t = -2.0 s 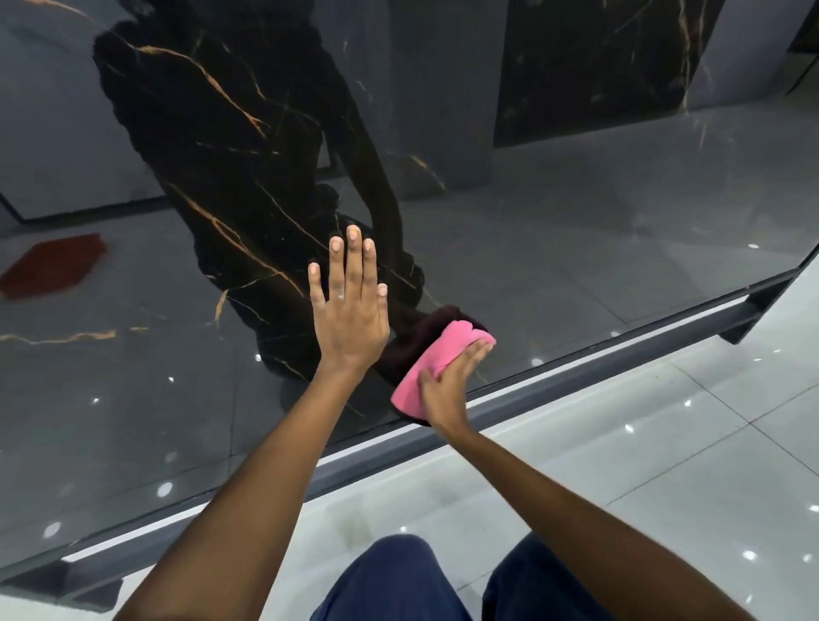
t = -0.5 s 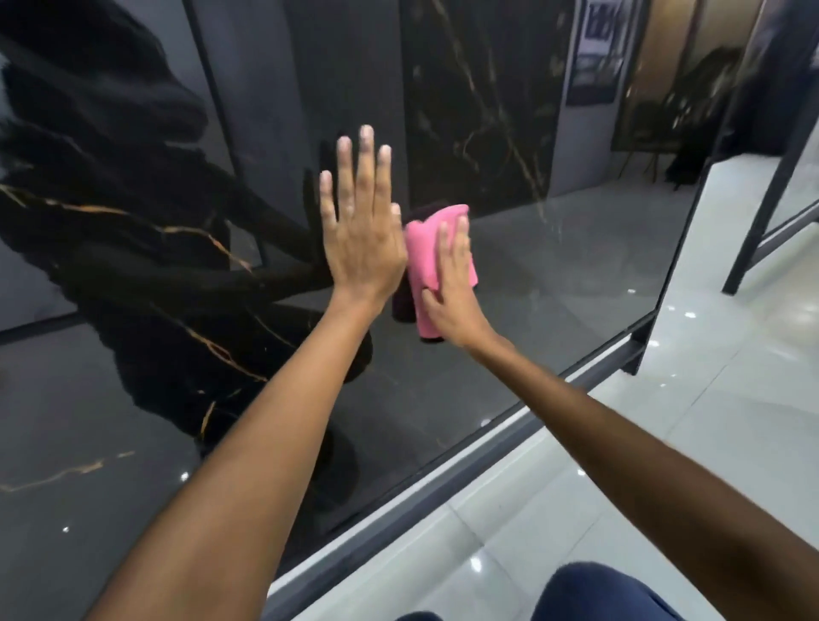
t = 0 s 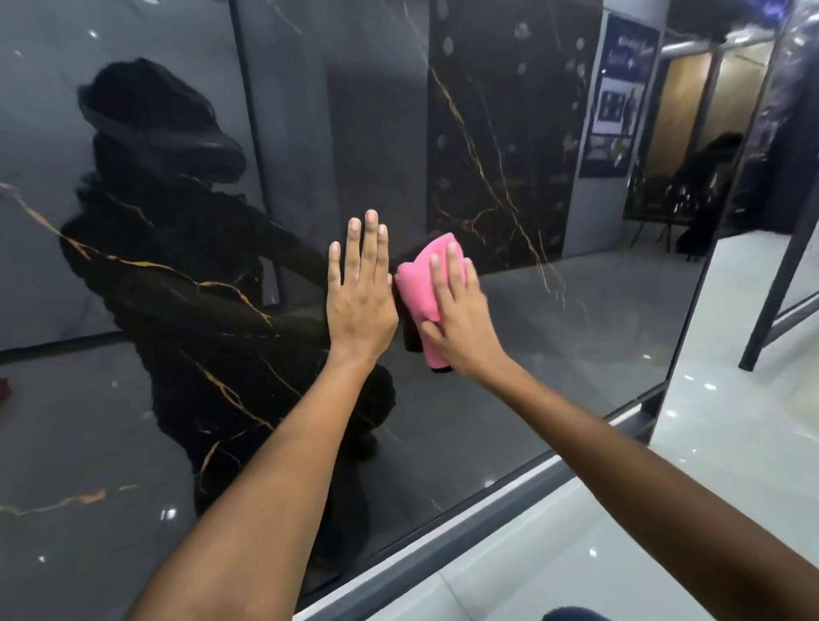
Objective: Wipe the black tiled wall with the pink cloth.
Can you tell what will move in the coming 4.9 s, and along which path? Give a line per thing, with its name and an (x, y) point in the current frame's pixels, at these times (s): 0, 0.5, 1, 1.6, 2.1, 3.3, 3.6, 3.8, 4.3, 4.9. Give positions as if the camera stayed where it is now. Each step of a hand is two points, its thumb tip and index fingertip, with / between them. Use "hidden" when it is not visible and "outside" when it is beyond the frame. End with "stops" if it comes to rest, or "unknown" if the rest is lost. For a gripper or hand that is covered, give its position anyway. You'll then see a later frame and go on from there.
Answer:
pink cloth: (433, 294) (481, 217) (512, 159) (567, 60) (619, 98) (621, 212) (523, 321) (608, 275) (590, 303) (594, 340)
left hand: (380, 271)/(369, 223) (424, 170)/(411, 128) (454, 106)/(437, 47) (451, 111)/(436, 52) (449, 114)/(433, 56) (475, 271)/(469, 230) (461, 329)/(460, 293) (461, 329)/(459, 296) (462, 328)/(462, 295) (462, 382)/(459, 352)
right hand: (441, 304)/(455, 243) (477, 241)/(474, 177) (522, 174)/(514, 132) (571, 76)/(589, 17) (607, 111)/(637, 70) (614, 217)/(636, 194) (531, 341)/(524, 294) (592, 286)/(617, 264) (576, 308)/(602, 275) (584, 341)/(609, 320)

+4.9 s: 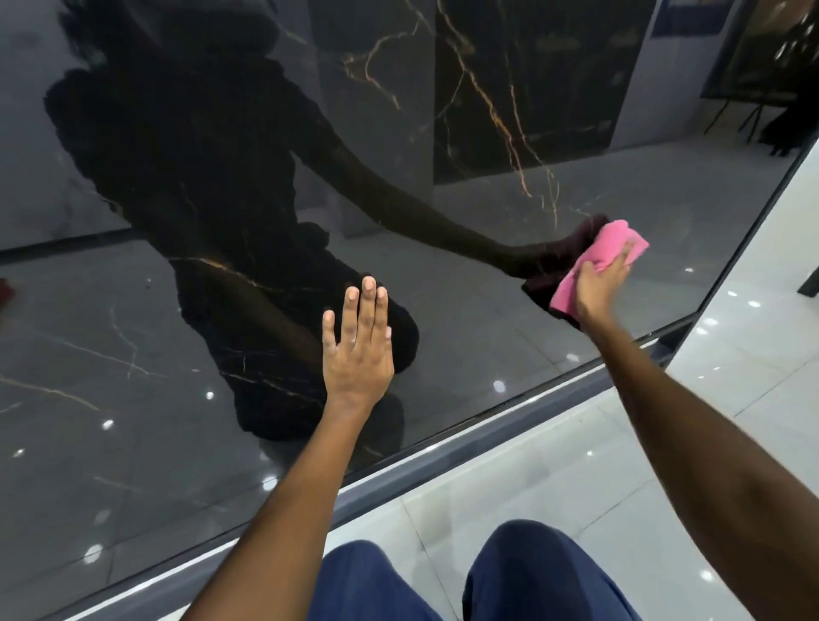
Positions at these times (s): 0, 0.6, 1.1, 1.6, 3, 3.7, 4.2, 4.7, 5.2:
pink cloth: (599, 266) (587, 293) (541, 353) (521, 392) (553, 77) outside outside outside outside
left hand: (386, 325)/(372, 288) (383, 326)/(371, 290) (412, 374)/(412, 341) (413, 373)/(413, 343) outside outside outside outside outside
right hand: (584, 267)/(626, 238) (580, 290)/(622, 272) (542, 349)/(574, 326) (525, 389)/(548, 375) (542, 103)/outside outside outside outside outside

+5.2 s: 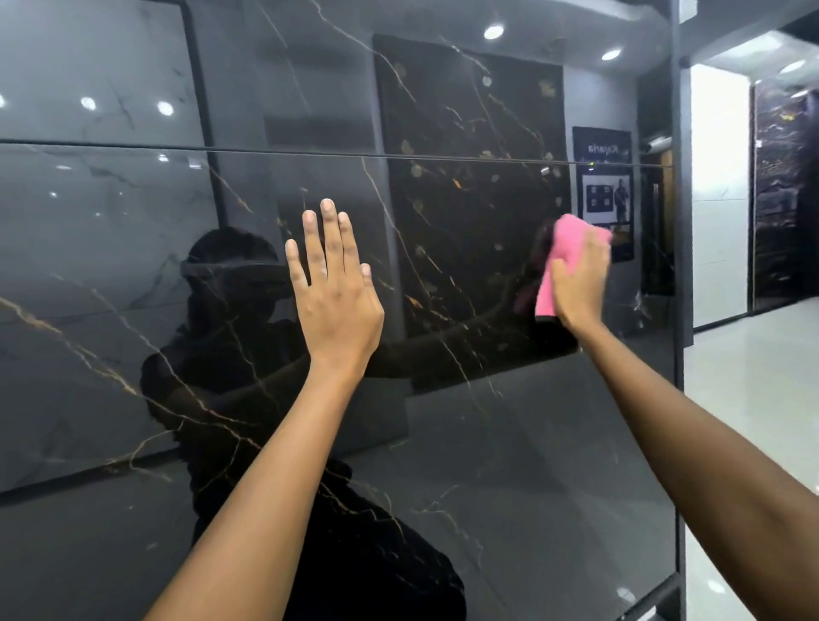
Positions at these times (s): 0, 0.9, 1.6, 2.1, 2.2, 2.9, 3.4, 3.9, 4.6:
pink cloth: (569, 262) (475, 403) (525, 443) (483, 549) (548, 511) (590, 532) (588, 554) (570, 613) (561, 549)
left hand: (356, 262)/(329, 213) (413, 365)/(394, 322) (419, 490)/(407, 446) (417, 494)/(407, 457) (419, 494)/(407, 456) (444, 584)/(425, 541) (440, 582)/(421, 545) (441, 583)/(423, 547) (438, 573)/(425, 530)
right hand: (560, 266)/(583, 234) (477, 430)/(471, 373) (516, 467)/(518, 409) (483, 573)/(486, 507) (534, 525)/(555, 472) (574, 531)/(606, 502) (580, 554)/(610, 521) (569, 605)/(596, 576) (548, 552)/(579, 517)

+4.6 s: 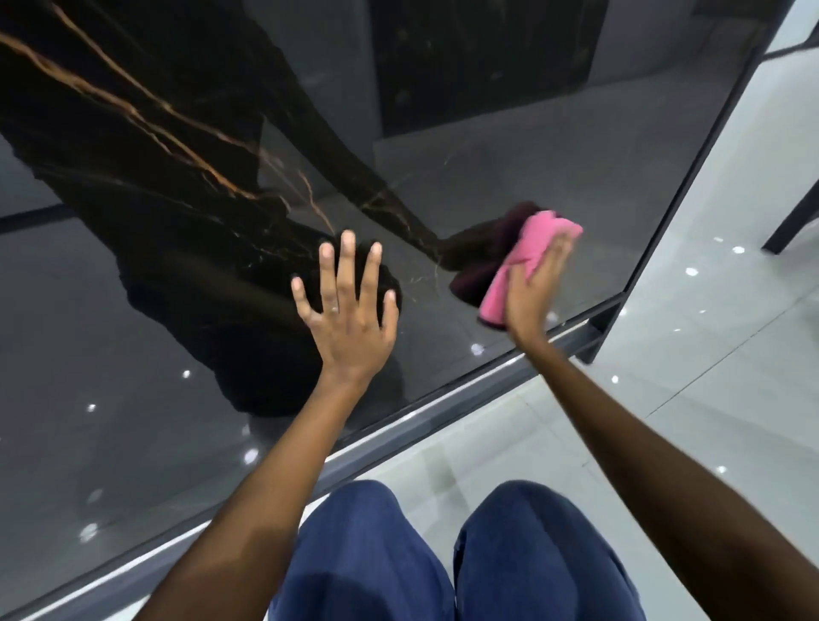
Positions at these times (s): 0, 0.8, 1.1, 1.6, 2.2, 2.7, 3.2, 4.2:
pink cloth: (529, 266) outside outside outside outside outside outside (677, 59)
left hand: (388, 284)/(370, 237) outside outside outside outside outside outside outside
right hand: (514, 269)/(558, 235) outside outside (635, 4)/outside outside outside outside (647, 91)/(681, 0)

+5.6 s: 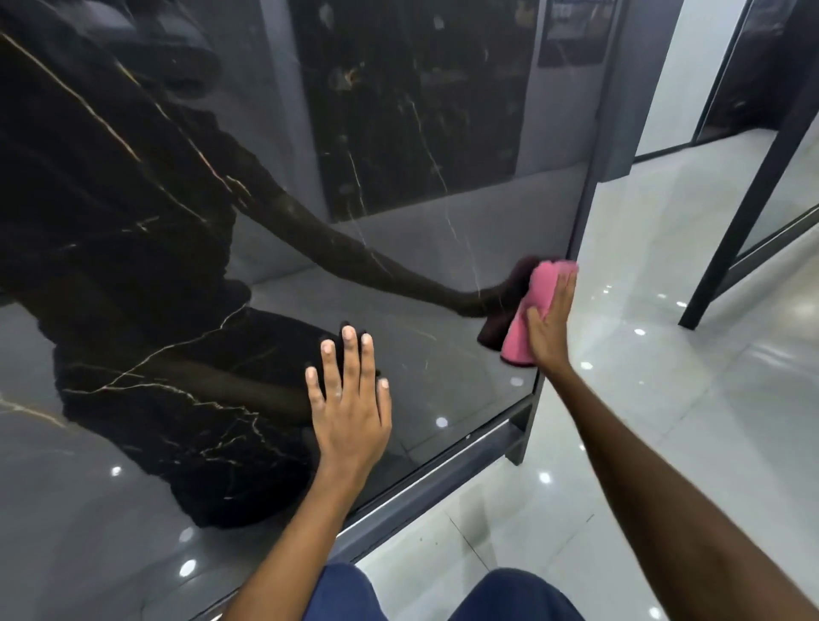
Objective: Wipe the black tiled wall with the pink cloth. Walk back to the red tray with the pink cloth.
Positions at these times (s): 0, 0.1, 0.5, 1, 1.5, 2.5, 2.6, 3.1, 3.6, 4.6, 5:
pink cloth: (536, 311) (514, 362) (440, 373) (528, 364) (487, 338) (500, 425) (516, 424) (690, 52) hidden hidden hidden
left hand: (381, 378)/(356, 336) (379, 374)/(354, 334) (377, 375)/(356, 337) (395, 398)/(374, 368) (393, 399)/(373, 370) (401, 411)/(373, 364) (408, 423)/(384, 371) (365, 9)/(370, 87) unknown
right hand: (524, 314)/(556, 276) (505, 357)/(541, 328) (423, 404)/(436, 356) (521, 355)/(558, 337) (468, 371)/(487, 320) (489, 411)/(514, 407) (499, 405)/(525, 399) (664, 27)/(652, 49) unknown

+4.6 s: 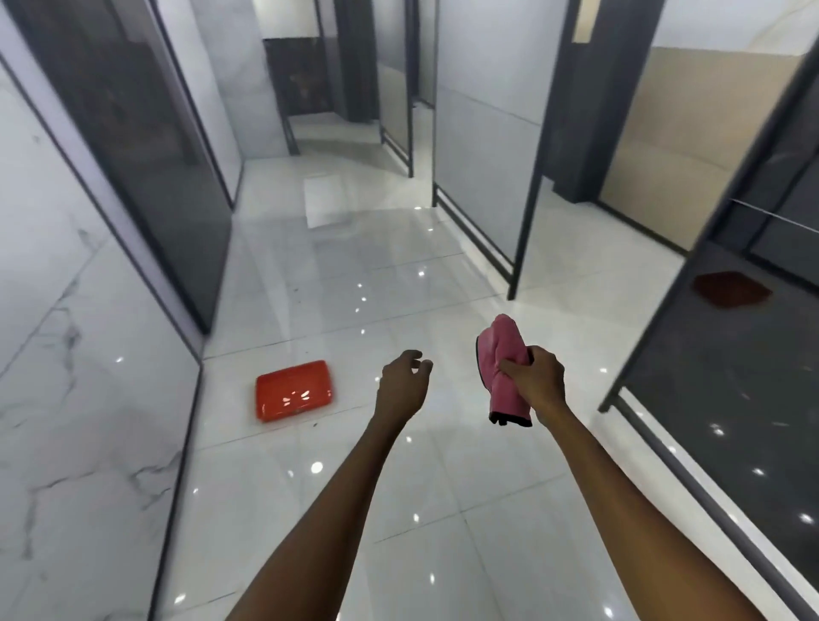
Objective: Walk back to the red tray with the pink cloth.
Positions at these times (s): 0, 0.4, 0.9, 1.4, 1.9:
pink cloth: (504, 371) (348, 332) (282, 291) (261, 293) (279, 339)
left hand: (427, 361)/(422, 355) (292, 335)/(292, 334) (243, 294)/(242, 298) (227, 289)/(228, 295) (255, 329)/(255, 333)
right hand: (499, 362)/(510, 364) (342, 326)/(352, 328) (275, 286)/(283, 288) (261, 290)/(268, 289) (278, 338)/(281, 337)

